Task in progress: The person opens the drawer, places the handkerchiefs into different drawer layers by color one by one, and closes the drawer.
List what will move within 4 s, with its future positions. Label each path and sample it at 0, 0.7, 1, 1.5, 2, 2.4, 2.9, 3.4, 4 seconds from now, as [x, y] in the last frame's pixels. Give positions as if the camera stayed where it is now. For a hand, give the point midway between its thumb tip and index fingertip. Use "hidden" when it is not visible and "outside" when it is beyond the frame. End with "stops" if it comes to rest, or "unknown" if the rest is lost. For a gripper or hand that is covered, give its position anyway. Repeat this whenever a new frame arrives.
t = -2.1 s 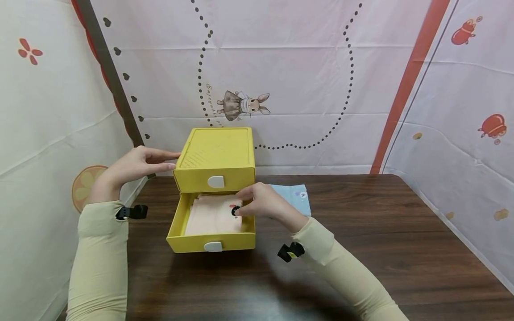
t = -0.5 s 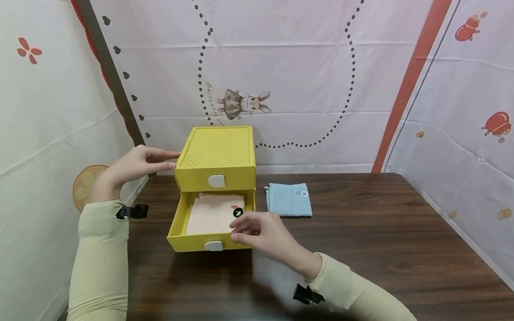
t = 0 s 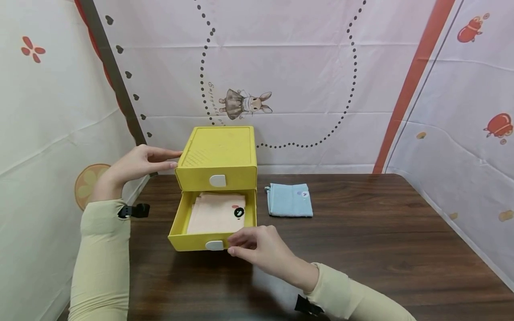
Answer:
yellow drawer with white handle: [214, 225] [214, 225] [214, 224] [214, 221] [215, 216] [216, 214] [218, 210] [219, 205] [220, 201]
right hand: [224, 249] [219, 260] [216, 259] [215, 251] [215, 242] [217, 235] [219, 226] [219, 216] [220, 209]

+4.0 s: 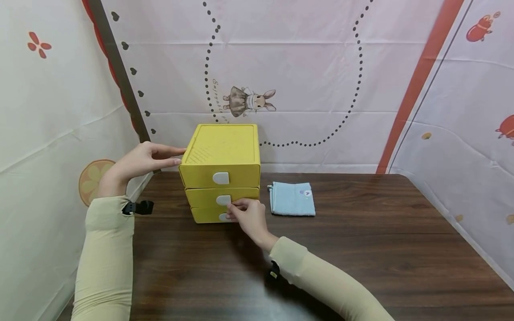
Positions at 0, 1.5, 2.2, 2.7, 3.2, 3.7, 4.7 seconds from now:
yellow drawer with white handle: [223, 215] [223, 215] [224, 215] [224, 214] [224, 216] [223, 222] [221, 231]
right hand: [223, 206] [231, 217] [228, 223] [227, 223] [226, 227] [225, 236] [224, 253]

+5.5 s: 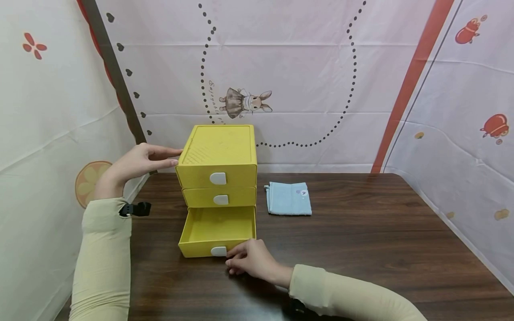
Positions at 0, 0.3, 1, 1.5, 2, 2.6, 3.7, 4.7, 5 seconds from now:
right hand: [222, 261] [221, 264] [220, 268] [226, 271] [245, 268] [268, 243] [294, 205] [302, 196] [299, 197]

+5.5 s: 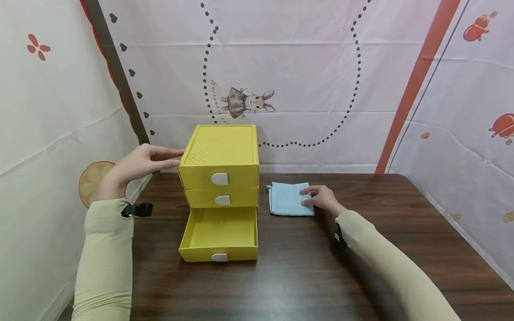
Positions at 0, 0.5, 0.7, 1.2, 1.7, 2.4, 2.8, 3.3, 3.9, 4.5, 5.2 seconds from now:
folded light blue handkerchief: [292, 199] [291, 199] [290, 199] [290, 199] [290, 198] [293, 199] [294, 202] [296, 211] [295, 220] [284, 223] [264, 220]
right hand: [299, 198] [298, 196] [298, 196] [298, 195] [299, 193] [301, 193] [303, 195] [305, 202] [305, 211] [295, 213] [273, 210]

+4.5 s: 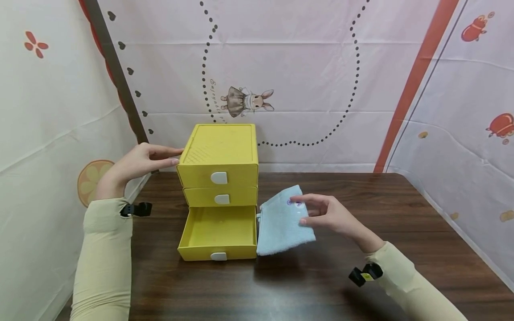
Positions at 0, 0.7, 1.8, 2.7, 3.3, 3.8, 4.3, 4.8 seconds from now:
folded light blue handkerchief: [284, 222] [264, 219] [255, 226] [241, 230] [234, 232] [234, 232] [230, 232] [228, 228]
right hand: [294, 212] [272, 209] [258, 214] [247, 221] [240, 222] [243, 225] [240, 226] [239, 223]

